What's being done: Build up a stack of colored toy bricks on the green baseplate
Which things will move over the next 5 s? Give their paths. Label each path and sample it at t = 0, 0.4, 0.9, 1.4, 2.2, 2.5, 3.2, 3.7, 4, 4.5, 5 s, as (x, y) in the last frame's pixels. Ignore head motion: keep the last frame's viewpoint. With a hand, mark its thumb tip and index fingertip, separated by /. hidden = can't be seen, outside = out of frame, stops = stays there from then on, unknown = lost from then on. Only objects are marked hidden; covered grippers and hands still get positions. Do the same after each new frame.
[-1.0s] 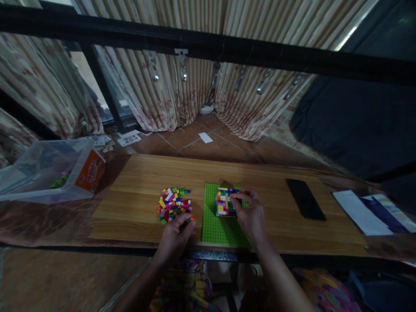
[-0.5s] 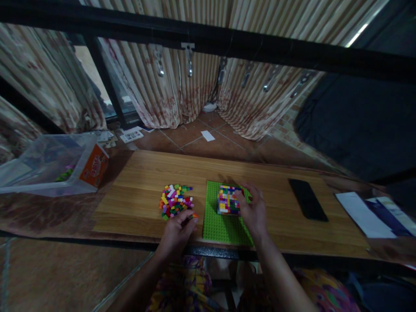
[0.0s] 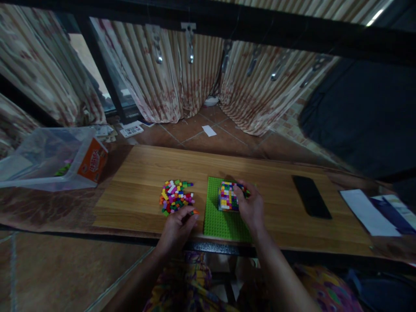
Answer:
small orange brick: (196, 212) (196, 210) (209, 219) (213, 227) (213, 229) (231, 204) hidden hidden hidden hidden hidden
small orange brick: hidden hidden hidden hidden hidden (203, 220) (195, 214) (195, 214) (196, 214) (195, 214) (192, 216)
left hand: (197, 215)/(198, 216) (198, 215)/(198, 216) (210, 225)/(213, 223) (217, 231)/(216, 234) (211, 230)/(214, 233) (202, 221)/(203, 225) (195, 218)/(195, 222) (195, 217)/(196, 220) (195, 216)/(196, 217) (196, 219)/(195, 217) (194, 222)/(192, 222)
right hand: (236, 186)/(237, 182) (236, 186)/(236, 180) (221, 224)/(216, 215) (221, 226)/(216, 225) (216, 223)/(212, 226) (234, 206)/(230, 207) (234, 189)/(233, 192) (235, 196)/(230, 192) (236, 196)/(229, 192) (212, 223)/(207, 215) (195, 217)/(193, 218)

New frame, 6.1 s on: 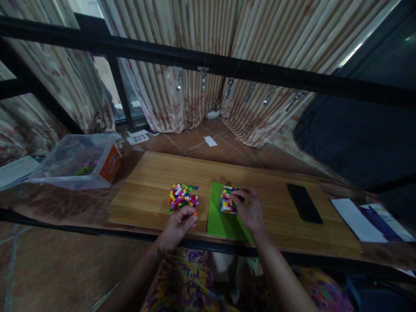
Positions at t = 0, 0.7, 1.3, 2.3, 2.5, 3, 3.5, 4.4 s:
small orange brick: (196, 213) (196, 214) (195, 213) (221, 210) (230, 196) hidden hidden hidden
left hand: (199, 216)/(196, 218) (198, 216)/(197, 217) (199, 215)/(197, 217) (222, 214)/(224, 212) (217, 206)/(220, 198) (222, 205)/(227, 194) (221, 204)/(228, 195) (185, 214)/(178, 193)
right hand: (232, 194)/(231, 195) (232, 198)/(228, 197) (233, 197)/(228, 196) (226, 212)/(222, 211) (231, 197)/(229, 197) (230, 192)/(231, 192) (229, 191)/(232, 192) (202, 206)/(194, 202)

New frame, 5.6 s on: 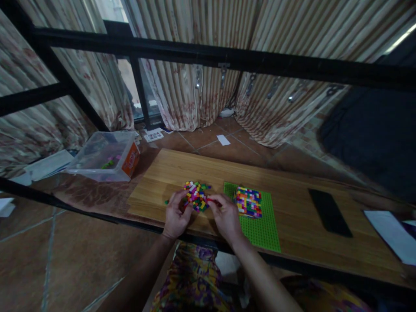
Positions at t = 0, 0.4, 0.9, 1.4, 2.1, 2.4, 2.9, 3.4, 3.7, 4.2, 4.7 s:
small red brick: (207, 198) (242, 201) (242, 198) (243, 195) hidden hidden hidden (239, 195) stops
small dark green brick: (167, 202) (167, 202) (167, 202) (167, 202) (167, 202) (167, 202) (180, 212) (195, 223) (205, 231) (223, 232) (243, 196)
left hand: (191, 203)/(190, 193) (193, 204)/(193, 193) (229, 206)/(238, 195) (230, 208)/(241, 195) (232, 212)/(241, 196) (223, 218)/(233, 202) (171, 210)/(173, 203) (168, 206)/(171, 204) (205, 230)/(205, 228) (226, 232)/(222, 231) (215, 218)/(212, 218)
right hand: (211, 201)/(207, 201) (245, 206)/(243, 203) (240, 196)/(238, 198) (248, 201)/(241, 194) (244, 207)/(237, 196) (249, 209)/(238, 196) (242, 217)/(236, 208) (210, 245)/(199, 240) (212, 241)/(204, 232) (226, 237)/(219, 234) (246, 198)/(243, 197)

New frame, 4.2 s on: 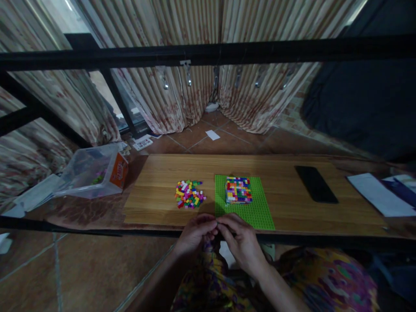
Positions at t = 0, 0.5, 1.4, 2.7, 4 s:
small dark green brick: (216, 223) (232, 185) (232, 185) hidden hidden
left hand: (218, 222)/(216, 222) (207, 211)/(205, 212) (203, 212)/(202, 213) (193, 216)/(193, 217) (209, 209)/(209, 206)
right hand: (219, 226)/(212, 226) (235, 186)/(233, 186) (232, 186)/(231, 186) (202, 207)/(198, 203) (211, 207)/(209, 202)

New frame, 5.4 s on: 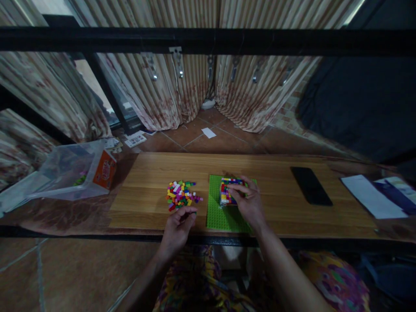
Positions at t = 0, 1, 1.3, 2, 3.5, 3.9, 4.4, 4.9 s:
small green brick: hidden hidden hidden (221, 213) (231, 187) (230, 187) hidden hidden
left hand: (197, 215)/(198, 212) (201, 215)/(201, 213) (206, 213)/(207, 209) (219, 218)/(222, 206) (217, 203)/(216, 190) (225, 202)/(224, 187) (227, 206)/(223, 187) (231, 206)/(226, 186)
right hand: (230, 189)/(228, 187) (227, 187)/(230, 183) (230, 187)/(232, 182) (225, 217)/(218, 211) (234, 190)/(232, 188) (231, 188)/(232, 185) (230, 188)/(230, 182) (244, 176)/(245, 171)

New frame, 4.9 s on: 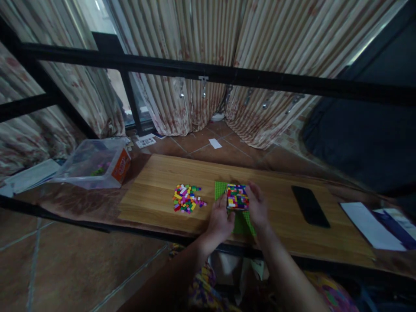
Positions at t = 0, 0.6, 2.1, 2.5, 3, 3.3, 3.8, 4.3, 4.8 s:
small dark toy brick: hidden (203, 205) (245, 192) (239, 187) hidden hidden hidden hidden hidden
left hand: (232, 214)/(229, 195) (194, 220)/(198, 214) (196, 217)/(200, 217) stops
right hand: (248, 187)/(249, 183) (207, 205)/(203, 207) (245, 193)/(244, 193) (240, 187)/(244, 184) (239, 189)/(241, 185) (239, 189)/(240, 186) (249, 208)/(249, 200) (243, 238)/(238, 228) (239, 245)/(234, 236)

